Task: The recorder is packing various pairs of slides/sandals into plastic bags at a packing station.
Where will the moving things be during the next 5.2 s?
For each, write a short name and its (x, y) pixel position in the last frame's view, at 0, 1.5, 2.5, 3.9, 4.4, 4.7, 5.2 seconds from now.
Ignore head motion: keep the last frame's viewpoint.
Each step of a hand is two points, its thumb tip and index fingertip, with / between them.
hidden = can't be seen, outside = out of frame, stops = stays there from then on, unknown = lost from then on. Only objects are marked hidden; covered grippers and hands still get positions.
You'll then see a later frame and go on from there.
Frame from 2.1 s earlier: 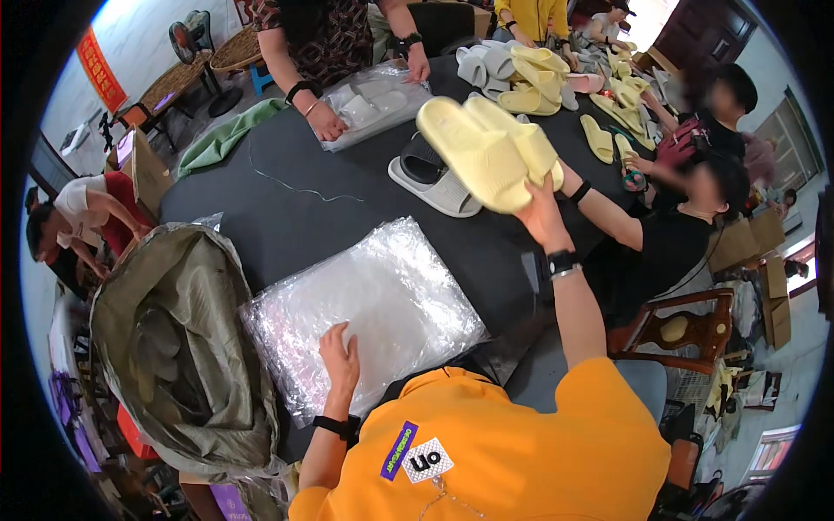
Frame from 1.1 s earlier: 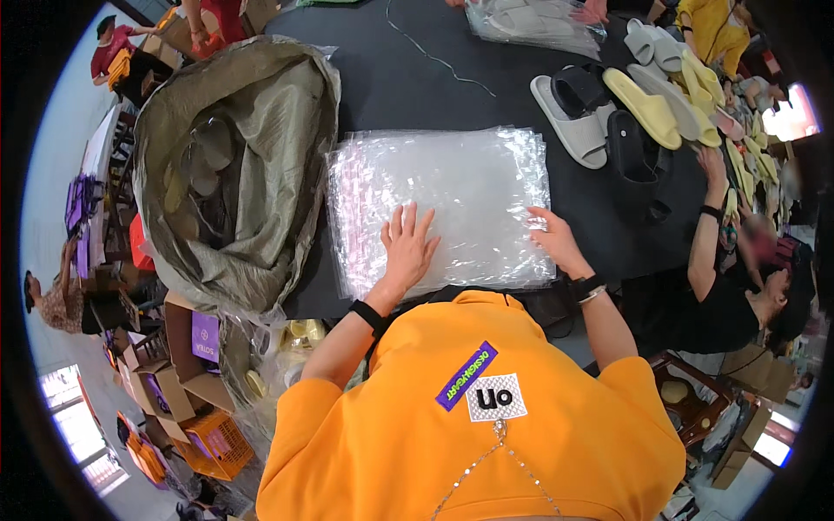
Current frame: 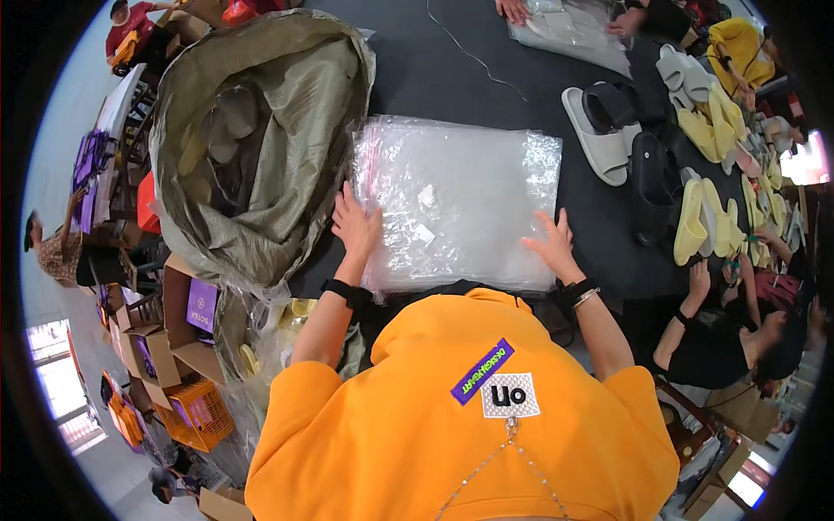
pair of white ribbed slides: (231, 124) (225, 116) (414, 113) (454, 206) (387, 230) (334, 178) (448, 176)
clear plastic bag: hidden (231, 123) (375, 116) (452, 212) (455, 215) (478, 211) (481, 231)
left hand: (383, 209)/(355, 182) (261, 109)/(248, 112) (146, 161)/(215, 46) (440, 222)/(446, 206) (366, 241)/(369, 220) (306, 189)/(309, 176) (416, 203)/(413, 170)
right hand: (528, 242)/(543, 213) (492, 285)/(491, 235) (493, 251)/(497, 216) (556, 230)/(549, 232) (565, 245)/(559, 247) (584, 254)/(579, 250) (542, 255)/(542, 240)

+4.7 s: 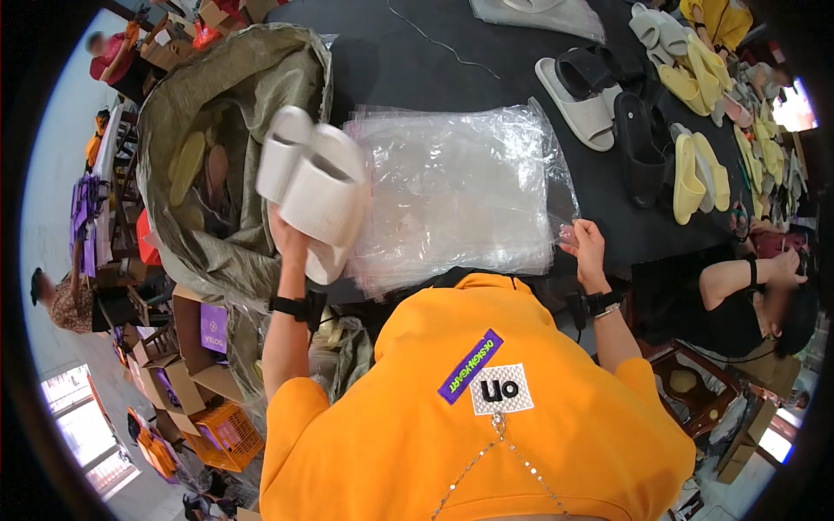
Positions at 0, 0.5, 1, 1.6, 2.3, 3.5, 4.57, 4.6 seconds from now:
pair of white ribbed slides: (313, 186) (415, 165) (358, 181) (453, 156) (399, 200) (357, 200) (625, 97) (638, 94)
clear plastic bag: (463, 195) (469, 215) (457, 198) (453, 202) (453, 201) (445, 188) stops
left hand: (288, 202)/(289, 189) (389, 197)/(379, 165) (352, 191)/(348, 177) (447, 159)/(448, 148) (387, 216)/(386, 198) (346, 211)/(340, 202) (406, 211)/(394, 191) (406, 213)/(395, 192)
right hand: (577, 222)/(572, 219) (534, 230)/(531, 214) (526, 242)/(522, 238) (517, 254)/(515, 251) (538, 246)/(533, 239) (494, 260)/(502, 210) (644, 161)/(661, 153) (650, 154)/(671, 151)

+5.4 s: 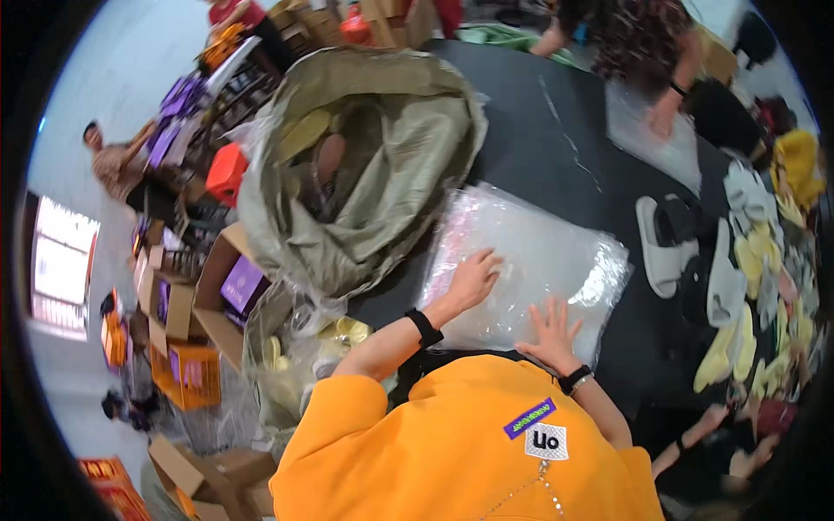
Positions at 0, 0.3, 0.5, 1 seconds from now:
pair of dark slides: (313, 182) (313, 182) (304, 190) (295, 191)
left hand: (494, 276)/(498, 258) (377, 198)/(374, 180) (328, 214)/(311, 200) (315, 201)/(310, 193)

